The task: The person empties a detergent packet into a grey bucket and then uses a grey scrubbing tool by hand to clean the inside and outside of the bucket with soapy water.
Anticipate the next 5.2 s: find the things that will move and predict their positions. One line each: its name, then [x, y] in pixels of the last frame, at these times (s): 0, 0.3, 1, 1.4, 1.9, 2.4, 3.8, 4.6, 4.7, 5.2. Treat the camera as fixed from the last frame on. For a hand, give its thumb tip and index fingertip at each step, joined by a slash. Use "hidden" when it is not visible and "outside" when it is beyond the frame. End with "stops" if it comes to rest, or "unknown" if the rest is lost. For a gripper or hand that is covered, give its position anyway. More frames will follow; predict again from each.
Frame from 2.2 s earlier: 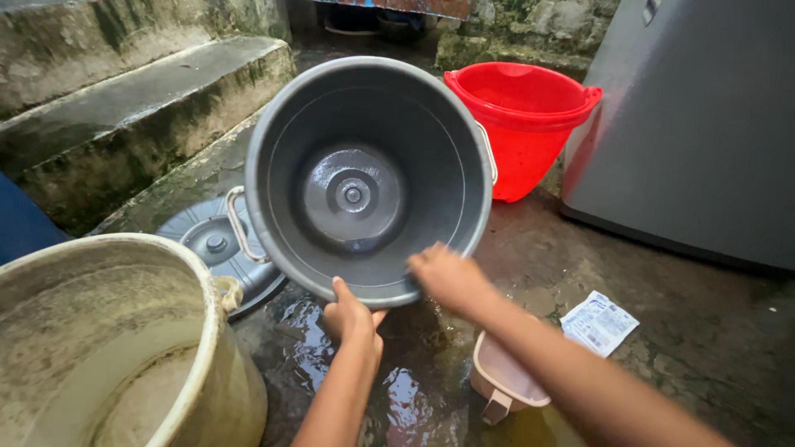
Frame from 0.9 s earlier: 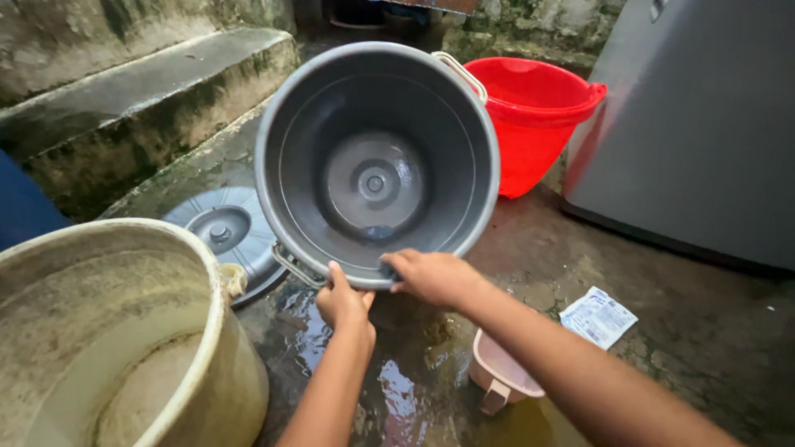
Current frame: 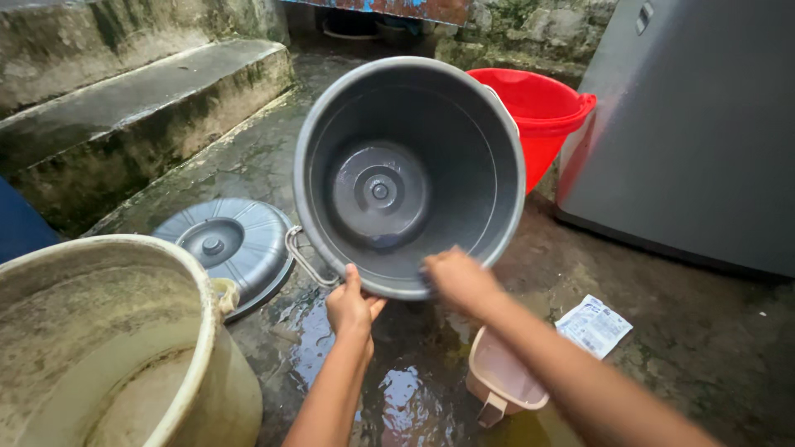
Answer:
grey plastic bucket: [405, 180] [416, 181] [396, 177] [377, 166] [390, 178] [372, 167] [375, 162] [358, 165] [347, 165] [352, 159]
small grey scrubber: [430, 267] [376, 272] [368, 270] [428, 245] [430, 269] [421, 247] [349, 243] [377, 250] [415, 228] [369, 233]
left hand: [349, 269]/[369, 276] [346, 264]/[365, 280] [327, 264]/[350, 272] [349, 261]/[320, 283] [318, 234]/[311, 256] [327, 242]/[303, 229] [329, 228]/[334, 229] [318, 242]/[324, 236] [317, 245]/[325, 240] [335, 240]/[343, 241]
right hand: [423, 269]/[423, 262] [385, 286]/[376, 266] [376, 309]/[369, 268] [448, 263]/[426, 241] [458, 288]/[426, 265] [450, 263]/[416, 242] [362, 268]/[348, 239] [398, 277]/[374, 250] [433, 246]/[415, 226] [387, 263]/[370, 235]

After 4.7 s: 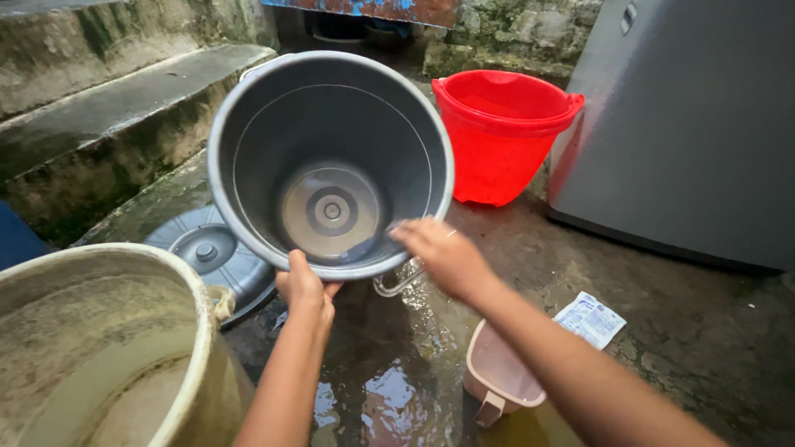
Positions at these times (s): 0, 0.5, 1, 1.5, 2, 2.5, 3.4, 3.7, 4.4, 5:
grey plastic bucket: [330, 170] [336, 163] [365, 145] [371, 149] [361, 150] [367, 154] [403, 169] [365, 162] [342, 176] [351, 169]
small grey scrubber: [397, 231] [350, 238] [415, 208] [402, 222] [363, 234] [416, 224] [374, 240] [437, 218] [419, 227] [391, 247]
left hand: [301, 250]/[310, 246] [320, 245]/[329, 246] [363, 214]/[368, 223] [363, 224]/[367, 229] [343, 226]/[353, 231] [335, 215]/[352, 233] [351, 214]/[359, 235] [334, 239]/[349, 252] [328, 263]/[345, 269] [301, 241]/[303, 252]
right hand: [416, 249]/[397, 230] [370, 267]/[352, 240] [432, 224]/[417, 204] [417, 237]/[400, 218] [378, 252]/[366, 232] [434, 238]/[418, 224] [392, 265]/[375, 242] [448, 239]/[433, 220] [427, 247]/[414, 234] [416, 263]/[389, 246]

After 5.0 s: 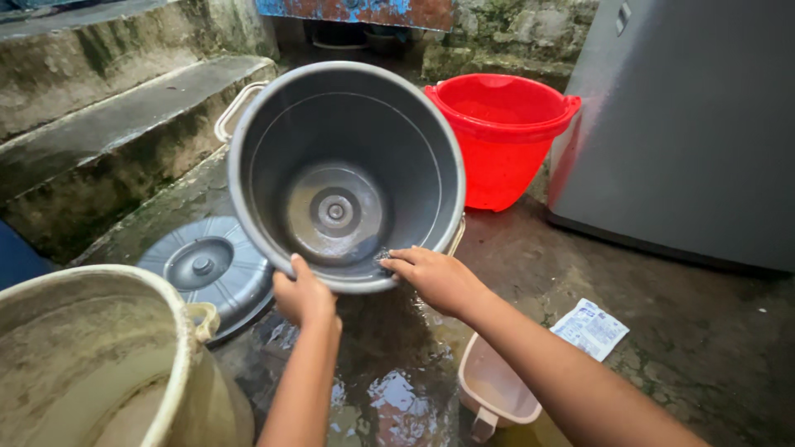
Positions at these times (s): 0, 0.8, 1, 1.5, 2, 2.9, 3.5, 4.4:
grey plastic bucket: [345, 181] [356, 208] [356, 217] [342, 206] [370, 215] [365, 211] [382, 193] [388, 212]
small grey scrubber: [385, 260] [343, 290] [424, 249] [405, 249] [336, 289] [414, 262] [379, 272] [407, 289]
left hand: [295, 254]/[299, 265] [290, 297]/[298, 302] [282, 300]/[289, 304] [282, 301]/[288, 308] [293, 291]/[291, 297] [287, 280]/[284, 290] [312, 270]/[305, 276] [301, 282]/[282, 288]
right hand: [411, 275]/[384, 259] [356, 303]/[336, 287] [421, 270]/[419, 265] [401, 264]/[402, 265] [338, 296]/[340, 294] [419, 281]/[418, 280] [386, 285]/[376, 271] [405, 315]/[406, 305]

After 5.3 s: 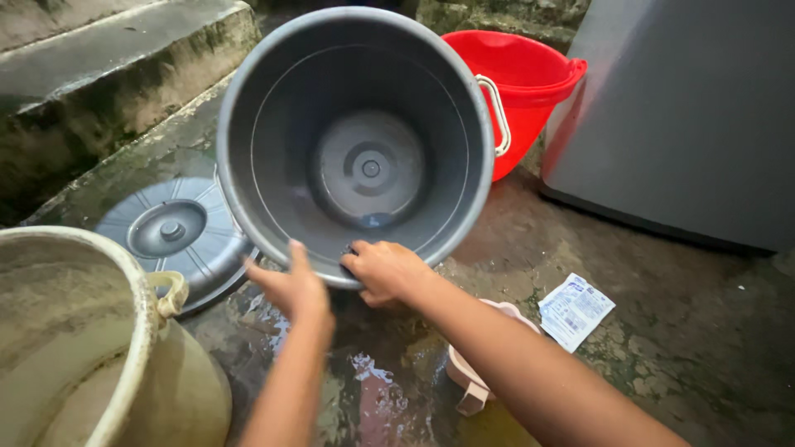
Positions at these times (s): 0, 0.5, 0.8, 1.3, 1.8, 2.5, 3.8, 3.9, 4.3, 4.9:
grey plastic bucket: [358, 149] [364, 158] [392, 161] [409, 159] [361, 149] [388, 179] [363, 190] [365, 168] [396, 168] [395, 177]
small grey scrubber: [352, 255] [430, 226] [329, 228] [352, 235] [375, 250] [405, 265] [435, 232] [426, 229] [404, 247] [417, 252]
left hand: [296, 245]/[252, 261] [297, 253]/[298, 251] [311, 253]/[311, 250] [310, 227]/[300, 229] [250, 177]/[231, 185] [308, 260]/[305, 262] [277, 258]/[283, 279] [264, 219]/[273, 233] [332, 247]/[325, 250] [292, 224]/[289, 224]
right hand: [367, 289]/[351, 267] [412, 255]/[414, 239] [322, 244]/[323, 225] [345, 250]/[340, 225] [381, 309]/[361, 261] [406, 289]/[396, 283] [420, 254]/[419, 250] [416, 252]/[413, 250] [398, 269]/[401, 254] [415, 278]/[414, 269]

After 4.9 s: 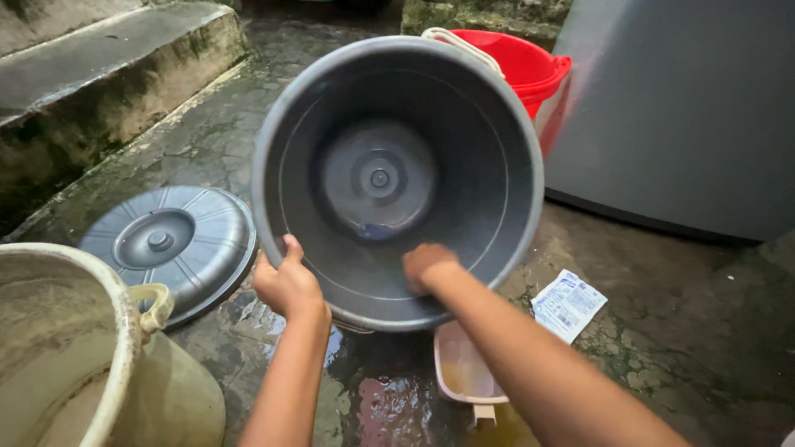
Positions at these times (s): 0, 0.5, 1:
small grey scrubber: [420, 256] [444, 246] [398, 265]
left hand: [292, 236]/[289, 236] [289, 232]/[283, 233] [303, 202]/[296, 210]
right hand: [419, 283]/[417, 273] [443, 270]/[431, 257] [396, 275]/[386, 262]

